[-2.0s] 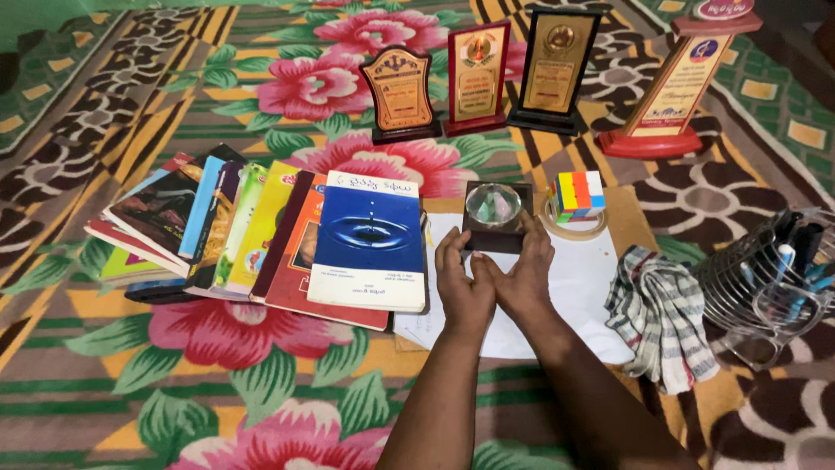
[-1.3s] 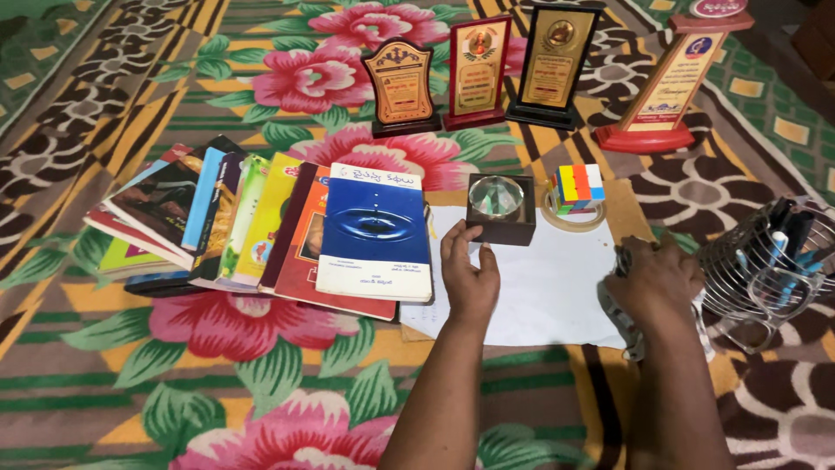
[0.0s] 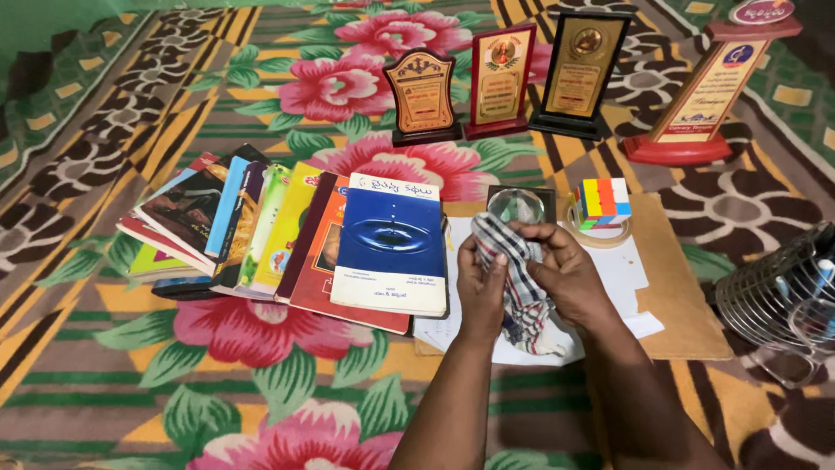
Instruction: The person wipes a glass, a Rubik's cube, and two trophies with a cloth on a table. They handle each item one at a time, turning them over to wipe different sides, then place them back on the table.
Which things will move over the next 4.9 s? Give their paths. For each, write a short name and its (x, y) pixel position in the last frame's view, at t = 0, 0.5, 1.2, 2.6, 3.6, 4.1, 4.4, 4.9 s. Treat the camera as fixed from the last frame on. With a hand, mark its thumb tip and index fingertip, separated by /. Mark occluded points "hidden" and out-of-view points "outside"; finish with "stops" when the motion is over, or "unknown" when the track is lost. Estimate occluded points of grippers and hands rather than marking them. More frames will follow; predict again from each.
checkered cloth: (519, 285) (505, 288) (526, 285) (496, 249) (558, 253) (535, 265) (597, 238) (603, 236)
dark box with glass crystal: (519, 214) (519, 214) (519, 214) (519, 214) (515, 218) (481, 229) stops
left hand: (501, 256)/(488, 233) (447, 250)/(478, 230) (490, 270)/(497, 252) (438, 278)/(480, 219) (490, 236)/(477, 216) (488, 246)/(452, 220) (502, 252)/(459, 221) (574, 281)/(562, 240)
right hand: (523, 267)/(524, 231) (525, 256)/(518, 247) (553, 246)/(551, 238) (508, 281)/(502, 241) (566, 241)/(549, 221) (540, 253)/(529, 226) (607, 220)/(616, 207) (620, 220)/(614, 198)

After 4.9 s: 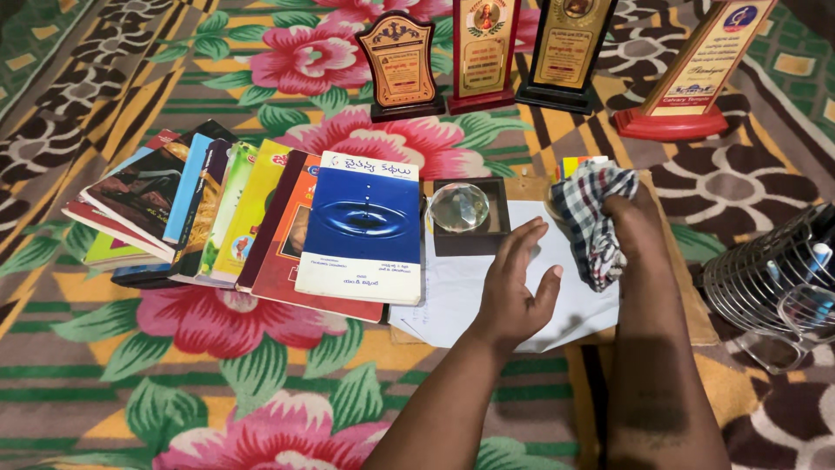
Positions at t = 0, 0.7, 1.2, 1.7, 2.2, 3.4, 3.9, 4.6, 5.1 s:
checkered cloth: (590, 219) (607, 230) (596, 237) (596, 246) (603, 272) (511, 201) (531, 191) (486, 208) (506, 197)
Rubik's cube: (579, 171) (579, 171) (583, 193) (654, 178) (542, 265) (498, 213) (506, 193) (432, 205) (454, 213)
left hand: (557, 269)/(544, 226) (557, 285)/(534, 229) (564, 240)/(536, 209) (512, 236)/(514, 216) (531, 254)/(517, 229) (461, 193)/(467, 186) (485, 206)/(472, 177) (436, 210)/(441, 191) (451, 211)/(466, 179)
right hand: (609, 202)/(604, 179) (620, 211)/(618, 184) (606, 221)/(593, 191) (607, 235)/(587, 188) (624, 266)/(577, 216) (511, 200)/(505, 174) (536, 204)/(545, 170) (475, 233)/(494, 179) (507, 220)/(518, 171)

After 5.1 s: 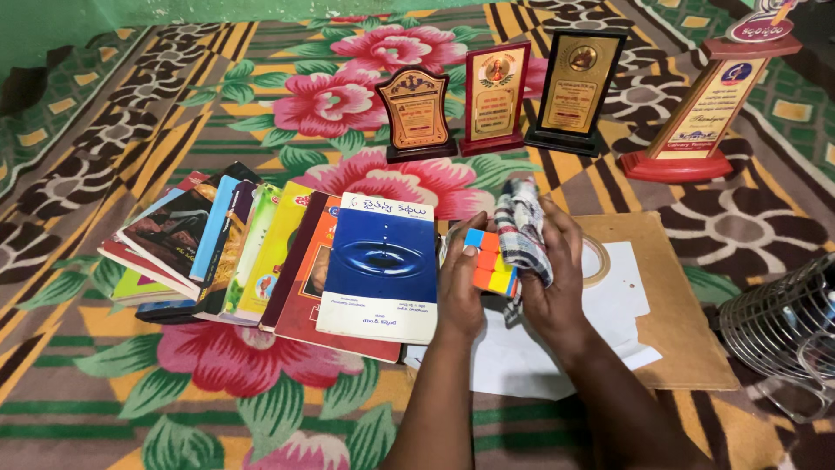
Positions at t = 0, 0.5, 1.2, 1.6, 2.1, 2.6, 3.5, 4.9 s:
checkered cloth: (522, 238) (522, 240) (507, 246) (533, 238) (529, 238) (526, 239) (531, 236) (527, 241)
Rubik's cube: (491, 262) (481, 248) (470, 239) (493, 237) (485, 242) (480, 224) (485, 233) (484, 238)
left hand: (469, 249)/(482, 219) (461, 246)/(466, 222) (471, 247)/(448, 214) (468, 242)/(469, 211) (499, 251)/(464, 210) (491, 249)/(444, 207) (506, 253)/(454, 212) (456, 242)/(449, 216)
right hand: (523, 258)/(534, 213) (520, 271)/(532, 219) (514, 280)/(525, 231) (528, 254)/(541, 213) (534, 251)/(534, 214) (536, 270)/(536, 219) (532, 254)/(541, 217) (525, 267)/(535, 226)

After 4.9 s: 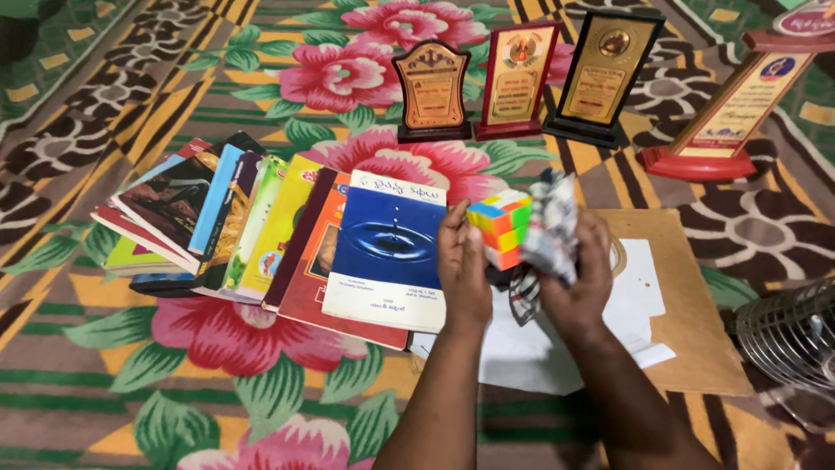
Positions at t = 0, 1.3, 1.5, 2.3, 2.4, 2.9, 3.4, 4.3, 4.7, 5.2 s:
checkered cloth: (549, 235) (550, 236) (582, 220) (564, 221) (562, 223) (535, 233) (549, 228) (551, 228) (548, 229) (543, 227)
Rubik's cube: (502, 228) (501, 226) (533, 232) (523, 246) (521, 244) (494, 245) (510, 252) stops
left hand: (473, 231)/(466, 203) (474, 234)/(487, 208) (525, 250)/(505, 218) (558, 285)/(510, 211) (554, 281)/(510, 213) (462, 241)/(478, 210) (486, 242)/(498, 216) (499, 239)/(499, 222) (502, 238)/(498, 223) (505, 235)/(494, 213)
right hand: (544, 261)/(560, 219) (544, 252)/(563, 214) (578, 233)/(587, 198) (563, 244)/(572, 209) (560, 246)/(569, 211) (526, 261)/(543, 215) (531, 272)/(555, 211) (555, 258)/(551, 206) (550, 262)/(552, 207) (548, 254)/(550, 210)

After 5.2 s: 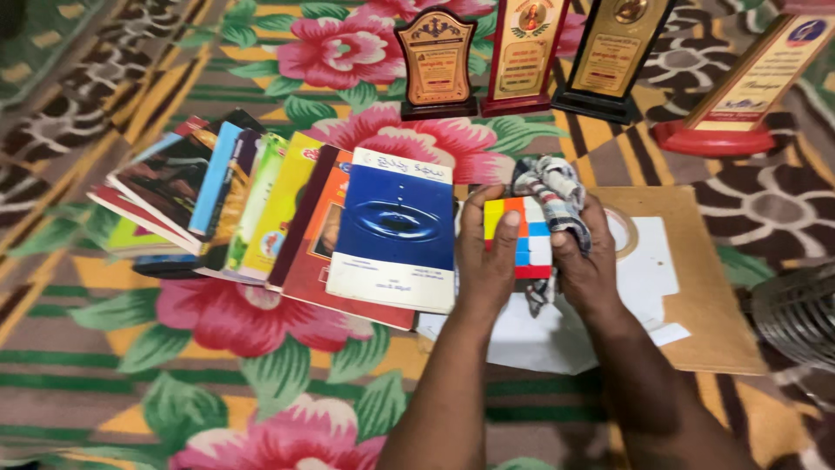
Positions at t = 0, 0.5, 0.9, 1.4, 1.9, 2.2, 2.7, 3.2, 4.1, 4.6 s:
checkered cloth: (553, 206) (554, 202) (555, 202) (549, 197) (558, 190) (557, 193) (559, 192) (572, 188) (589, 188) (643, 240)
Rubik's cube: (518, 236) (525, 235) (524, 236) (522, 233) (532, 231) (530, 230) (534, 232) (533, 229) (569, 242) (546, 233)
left hand: (514, 215)/(502, 193) (514, 215)/(503, 195) (482, 213)/(503, 195) (472, 215)/(497, 188) (484, 210)/(508, 187) (481, 210)/(506, 186) (480, 212)/(507, 191) (474, 213)/(500, 190) (547, 244)/(534, 195) (524, 228)/(507, 199)
right hand: (558, 234)/(561, 188) (554, 233)/(558, 189) (570, 223)/(559, 185) (559, 227)/(556, 188) (577, 216)/(568, 181) (573, 219)/(566, 181) (571, 213)/(566, 184) (588, 209)/(583, 184) (627, 217)/(609, 179) (652, 215)/(649, 193)

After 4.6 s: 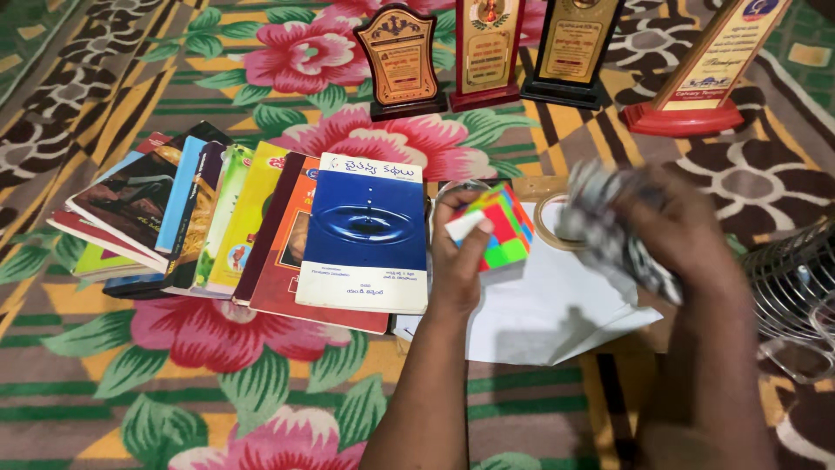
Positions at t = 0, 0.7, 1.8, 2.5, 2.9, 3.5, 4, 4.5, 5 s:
checkered cloth: (611, 225) (627, 231) (647, 230) (525, 210) (535, 214) (542, 220) (539, 221) (551, 218) (564, 210)
Rubik's cube: (492, 228) (568, 259) (538, 270) stops
roll of tape: (566, 219) (618, 167) (540, 247) (506, 250) (510, 242) (506, 243) (508, 237) (517, 234) (528, 230)
left hand: (489, 222)/(472, 194) (581, 294)/(569, 219) (524, 229)/(519, 201) (503, 224)/(498, 195) (520, 233)/(519, 223) (518, 239)/(519, 245) (498, 225)/(508, 250) (504, 234)/(517, 250) (518, 247)/(524, 254)
right hand: (617, 199)/(614, 178) (630, 209)/(628, 174) (652, 184)/(640, 163) (544, 251)/(526, 176) (533, 238)/(537, 180) (538, 234)/(546, 185) (536, 235)/(543, 187) (533, 227)/(557, 178) (533, 216)/(551, 173)

